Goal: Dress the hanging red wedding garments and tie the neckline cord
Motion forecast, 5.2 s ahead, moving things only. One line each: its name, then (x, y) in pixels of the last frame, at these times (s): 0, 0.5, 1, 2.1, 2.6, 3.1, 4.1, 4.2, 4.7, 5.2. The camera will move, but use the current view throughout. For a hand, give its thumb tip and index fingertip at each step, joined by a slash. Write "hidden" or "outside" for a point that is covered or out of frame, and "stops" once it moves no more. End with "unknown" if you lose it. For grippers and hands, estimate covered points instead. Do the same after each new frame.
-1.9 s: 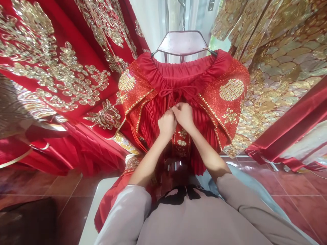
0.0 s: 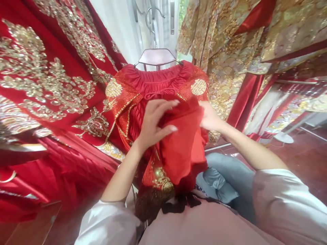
red jacket with gold phoenix embroidery: (176, 146) (217, 118) (196, 130) (141, 144) (95, 137) (126, 110) (115, 76) (106, 72) (125, 85) (133, 107)
red pleated skirt on hanger: (153, 95) (153, 95) (153, 95) (153, 95) (157, 108) (160, 107) (162, 110) stops
left hand: (182, 128)/(177, 107) (186, 115)/(174, 98) (175, 88)/(178, 85) (148, 119)/(144, 119) (104, 114)/(102, 109) (133, 81)/(130, 81) (108, 63)/(104, 57) (84, 46)/(80, 39) (128, 106)/(119, 98) (153, 103)/(147, 111)
right hand: (185, 117)/(193, 118) (244, 76)/(252, 87) (220, 108)/(225, 104) (120, 110)/(125, 112) (120, 82)/(123, 86) (127, 87)/(125, 87) (132, 56)/(126, 56) (131, 54)/(127, 58) (133, 52)/(129, 57) (130, 57)/(124, 59)

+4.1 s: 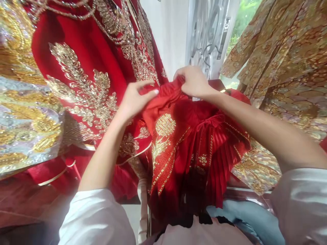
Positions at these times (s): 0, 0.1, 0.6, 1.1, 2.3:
red jacket with gold phoenix embroidery: (161, 102) (155, 99) (168, 113) (170, 136) (178, 138)
left hand: (159, 92)/(157, 86) (147, 82)/(145, 75) (166, 132)/(160, 123) (194, 138)/(185, 145) (191, 88)/(186, 91)
right hand: (181, 85)/(174, 85) (180, 84)/(175, 86) (182, 81)/(176, 85) (178, 86)/(172, 86) (201, 99)/(200, 105)

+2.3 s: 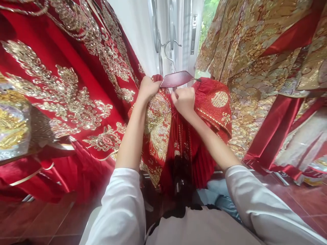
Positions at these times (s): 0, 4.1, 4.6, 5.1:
red jacket with gold phoenix embroidery: (156, 129) hidden (155, 123) (156, 123)

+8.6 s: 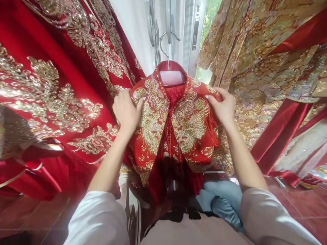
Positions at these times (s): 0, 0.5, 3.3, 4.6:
red jacket with gold phoenix embroidery: (171, 122) (166, 115) (171, 122) (173, 123)
left hand: (143, 97)/(132, 90) (142, 155)/(140, 147) (173, 171)/(171, 169) (174, 172)/(172, 166)
right hand: (208, 95)/(211, 88) (190, 147)/(189, 140) (177, 176)/(179, 170) (174, 173)/(180, 165)

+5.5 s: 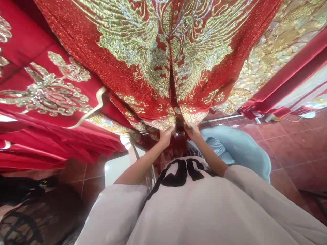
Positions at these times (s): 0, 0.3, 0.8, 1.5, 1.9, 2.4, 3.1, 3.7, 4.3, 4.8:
left hand: (176, 125)/(172, 122) (178, 126)/(176, 125) (178, 126)/(176, 125) (177, 127)/(173, 123) (175, 127)/(174, 126) (174, 127)/(174, 128) (173, 126)/(171, 126) (175, 126)/(172, 127) unknown

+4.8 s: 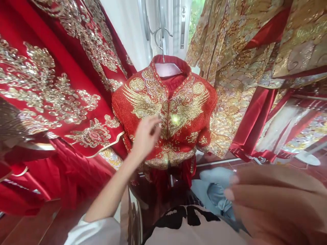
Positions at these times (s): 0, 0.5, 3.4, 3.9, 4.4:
red jacket with gold phoenix embroidery: (166, 114) (167, 114) hidden hidden (134, 209)
red pleated skirt on hanger: (169, 178) (169, 178) (160, 127) (167, 126) hidden
left hand: (162, 127)/(163, 123) (127, 87)/(122, 99) unknown

